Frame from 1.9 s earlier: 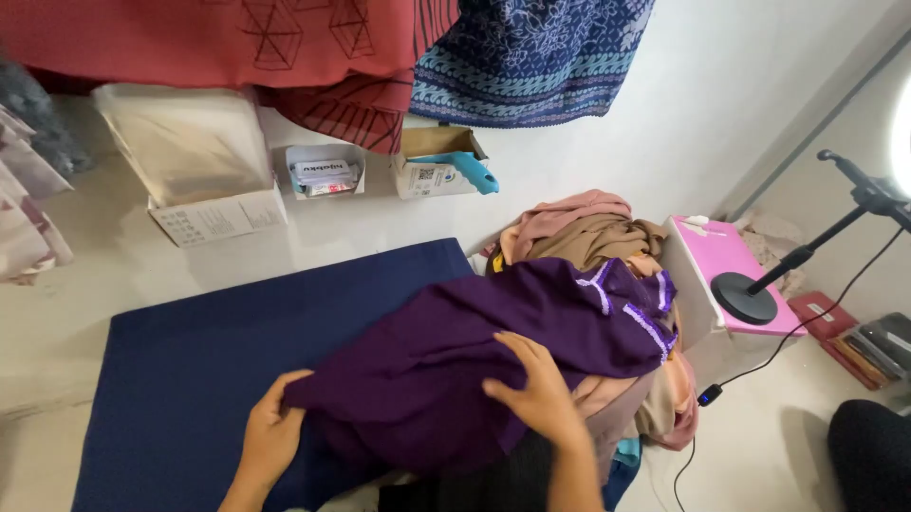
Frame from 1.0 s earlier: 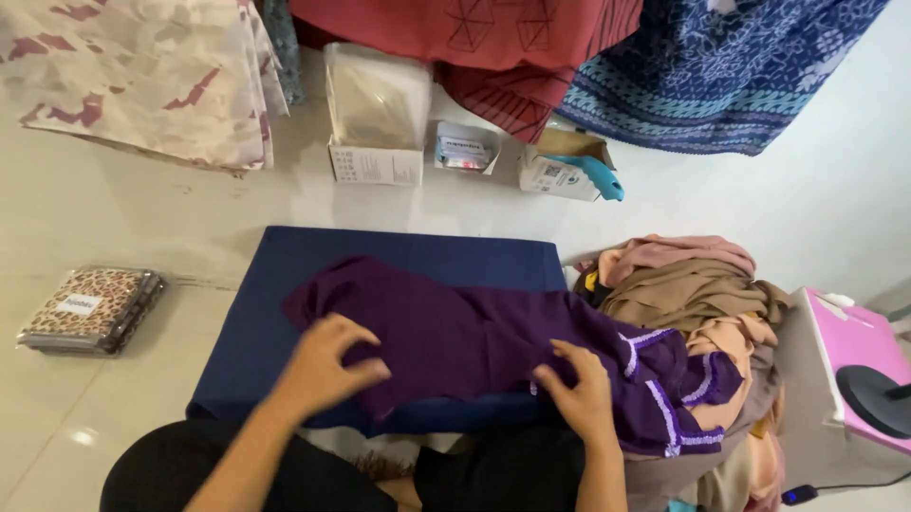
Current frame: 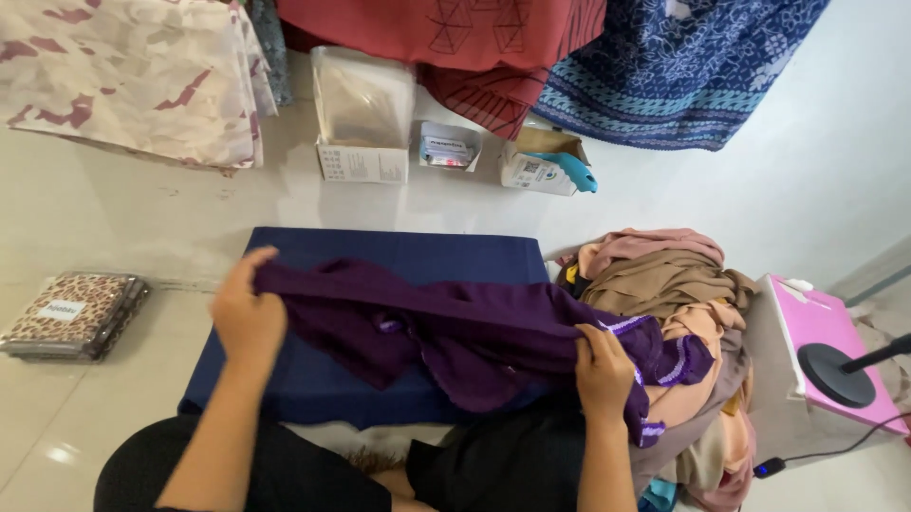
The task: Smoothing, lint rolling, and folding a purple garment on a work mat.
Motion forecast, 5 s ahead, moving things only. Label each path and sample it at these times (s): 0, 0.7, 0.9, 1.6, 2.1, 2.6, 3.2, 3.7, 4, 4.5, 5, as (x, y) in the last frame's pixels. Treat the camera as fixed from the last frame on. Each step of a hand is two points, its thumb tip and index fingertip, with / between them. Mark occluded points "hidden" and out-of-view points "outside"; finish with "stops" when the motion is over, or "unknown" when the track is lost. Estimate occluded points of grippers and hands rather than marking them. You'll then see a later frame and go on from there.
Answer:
purple garment with lilac trim: (463, 330) (407, 334) (397, 331) (458, 335) (438, 346) (431, 330) (419, 327) (430, 348) (426, 348) (448, 334) (460, 345)
left hand: (258, 293)/(276, 253) (75, 269)/(78, 260) (65, 244)/(73, 233) (332, 301)/(338, 293) (284, 256)/(292, 272) (271, 264)/(286, 275) (262, 269)/(277, 266) (276, 281)/(276, 281) (272, 285)/(275, 284) (297, 291)/(308, 283) (331, 304)/(338, 291)
right hand: (581, 335)/(575, 329) (657, 350)/(655, 349) (681, 334)/(679, 329) (375, 412)/(359, 371) (450, 293)/(443, 293) (451, 399)/(415, 373) (432, 381)/(416, 366) (432, 308)/(440, 290) (433, 304)/(420, 288) (337, 311)/(331, 318) (346, 283)/(341, 281)

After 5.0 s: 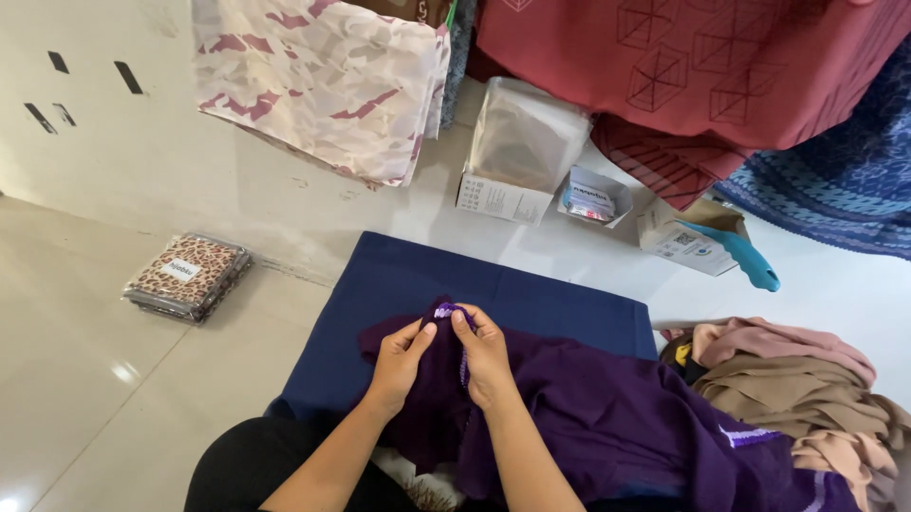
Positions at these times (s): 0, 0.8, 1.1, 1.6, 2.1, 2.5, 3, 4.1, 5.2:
purple garment with lilac trim: (562, 412) (566, 416) (567, 413) (563, 414) (550, 403) (563, 390) (542, 414) (534, 442) (472, 364)
left hand: (431, 329)/(438, 316) (428, 332)/(437, 323) (440, 339)/(450, 321) (444, 347)/(456, 338) (364, 327)/(382, 310) (394, 305)/(401, 288) (402, 328)/(416, 307) (347, 274)/(359, 259) (394, 266)/(385, 263)
right hand: (455, 313)/(448, 309) (443, 327)/(447, 319) (451, 328)/(450, 325) (452, 337)/(450, 333) (619, 306)/(615, 306) (741, 348)/(744, 349) (601, 454)/(597, 450) outside/(902, 412) (608, 321)/(616, 311)

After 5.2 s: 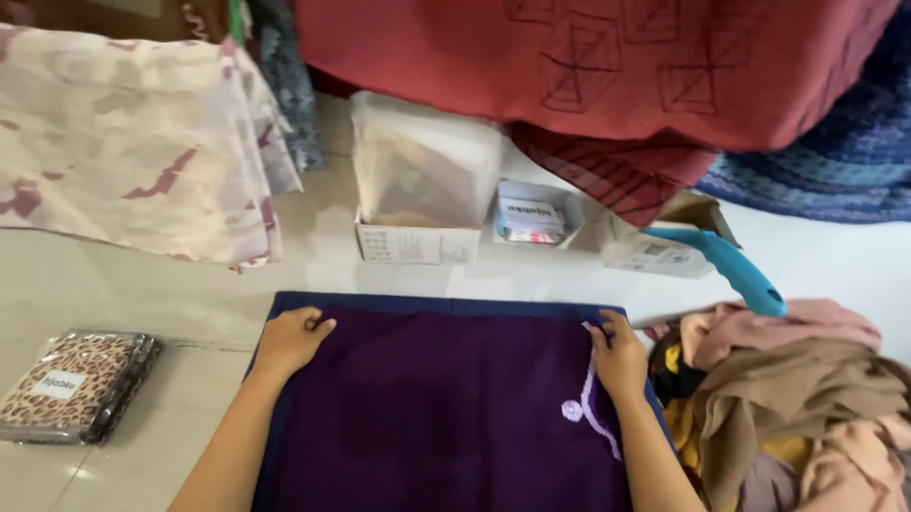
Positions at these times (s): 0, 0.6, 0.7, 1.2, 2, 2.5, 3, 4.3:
purple garment with lilac trim: (448, 412) (447, 417) (456, 430) stops
blue lint roller: (723, 257) (723, 257) (723, 257) (730, 242) (742, 215) (416, 432) (322, 349) (494, 491)
left hand: (328, 324)/(319, 320) (323, 322)/(309, 298) (364, 353)/(359, 331) (363, 395)/(357, 356) (298, 441)/(290, 401) (291, 441)/(291, 411) (288, 451)/(294, 408) (279, 449)/(278, 409)
right hand: (595, 331)/(602, 317) (582, 313)/(595, 295) (530, 359)/(539, 334) (541, 417)/(551, 371) (756, 245)/(781, 214) (456, 472)/(446, 435) (346, 381)/(341, 351) outside/(526, 496)

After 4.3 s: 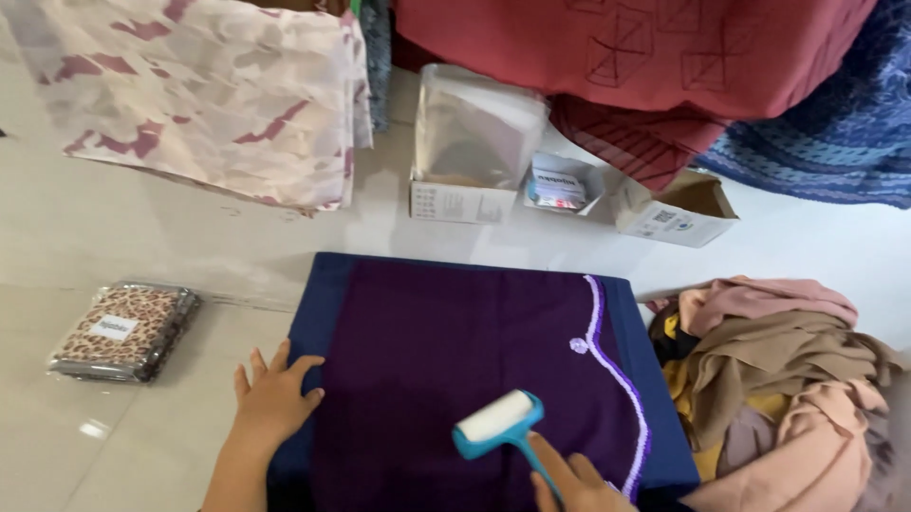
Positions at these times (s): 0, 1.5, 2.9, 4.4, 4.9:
blue lint roller: (510, 432) (530, 308) (604, 324) (648, 394) (398, 425)
left hand: (316, 394)/(314, 361) (369, 342)/(365, 312) (371, 345)/(366, 316) (349, 368)/(345, 338) (357, 373)/(354, 341)
right hand: (544, 471)/(539, 434) (537, 339)/(549, 312) (625, 354)/(630, 326) (704, 402)/(686, 379) (446, 419)/(427, 401)

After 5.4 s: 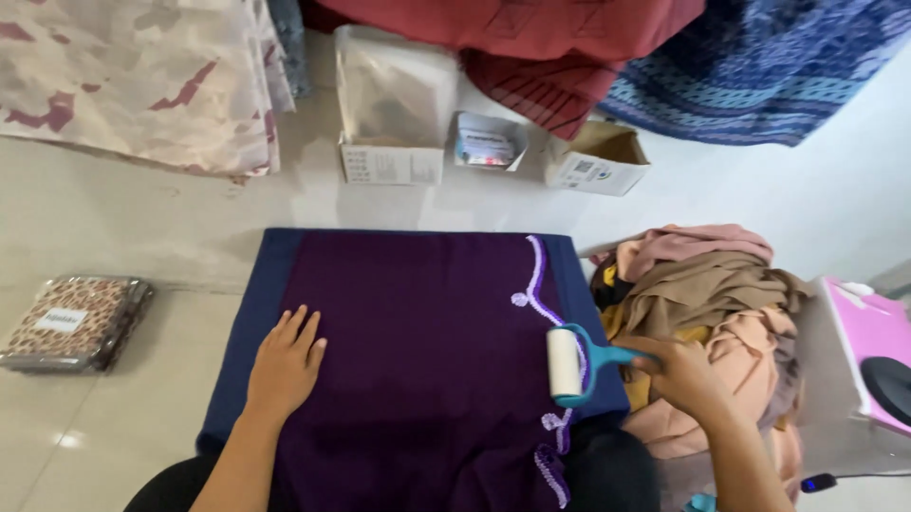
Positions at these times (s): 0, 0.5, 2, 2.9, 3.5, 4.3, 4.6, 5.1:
purple garment with lilac trim: (420, 363) (420, 363) (428, 377) (422, 385) (422, 385) (420, 389) (419, 389) (425, 394)
blue lint roller: (585, 361) (666, 190) (646, 161) stops
left hand: (322, 341)/(317, 315) (324, 343)/(320, 313) (296, 441)/(258, 469) (244, 434)/(268, 419) (262, 433)/(262, 440) (246, 434)/(261, 418) (246, 437)/(259, 428) (276, 447)/(262, 456)
right hand: (633, 366)/(621, 348) (696, 247)/(690, 214) (567, 423)/(580, 440) (570, 447)/(576, 450) (572, 432)/(579, 425) (568, 435)/(579, 434) (568, 439)/(570, 431) (573, 457)/(569, 432)

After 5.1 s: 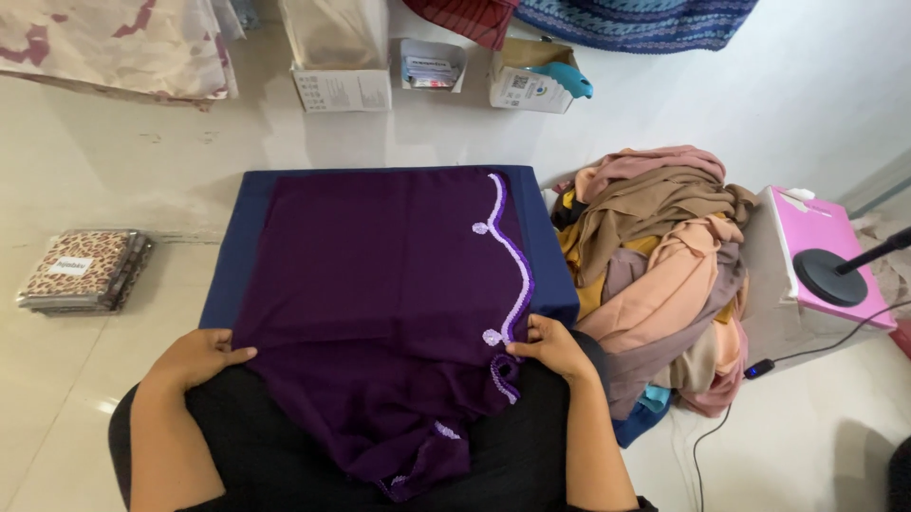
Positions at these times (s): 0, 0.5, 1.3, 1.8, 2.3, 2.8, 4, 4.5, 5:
purple garment with lilac trim: (384, 310) (390, 302) (381, 260) (380, 264) (386, 261) (377, 277) (368, 275) stops
left hand: (250, 352)/(239, 362) (223, 307)/(208, 287) (246, 160)/(243, 159) (263, 182)/(252, 175) (276, 273)/(253, 303) (225, 309)/(228, 313) stops
right hand: (512, 350)/(511, 332) (551, 307)/(561, 280) (488, 170)/(494, 164) (482, 189)/(490, 182) (544, 294)/(548, 317) (525, 311)/(520, 323) (474, 321)/(489, 319) (502, 318)/(509, 294) (471, 319)/(502, 293)

